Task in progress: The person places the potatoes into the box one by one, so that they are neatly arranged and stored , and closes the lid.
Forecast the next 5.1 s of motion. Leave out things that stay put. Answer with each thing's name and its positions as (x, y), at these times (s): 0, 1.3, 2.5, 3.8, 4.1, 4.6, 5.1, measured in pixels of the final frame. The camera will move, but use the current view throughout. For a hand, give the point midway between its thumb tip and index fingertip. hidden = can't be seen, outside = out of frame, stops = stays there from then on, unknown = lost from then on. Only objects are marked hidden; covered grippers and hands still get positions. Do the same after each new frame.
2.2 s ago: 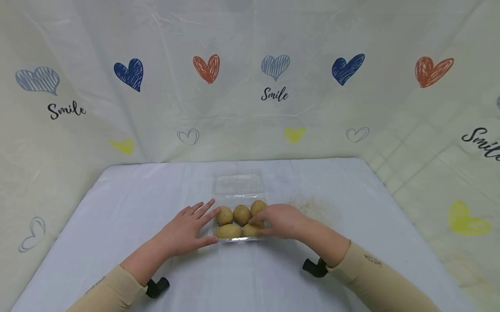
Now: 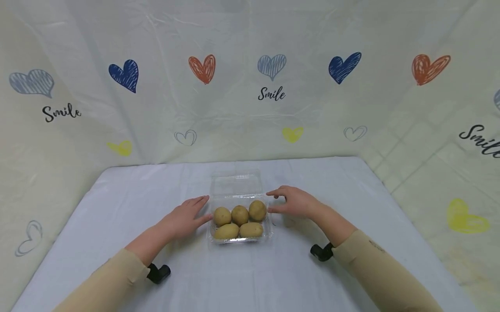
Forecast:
clear plastic hinged box lid: (237, 185) (237, 177) (239, 216) stops
left hand: (217, 207) (219, 200) (210, 220) (218, 223) stops
right hand: (273, 204) (270, 198) (281, 219) (274, 217) stops

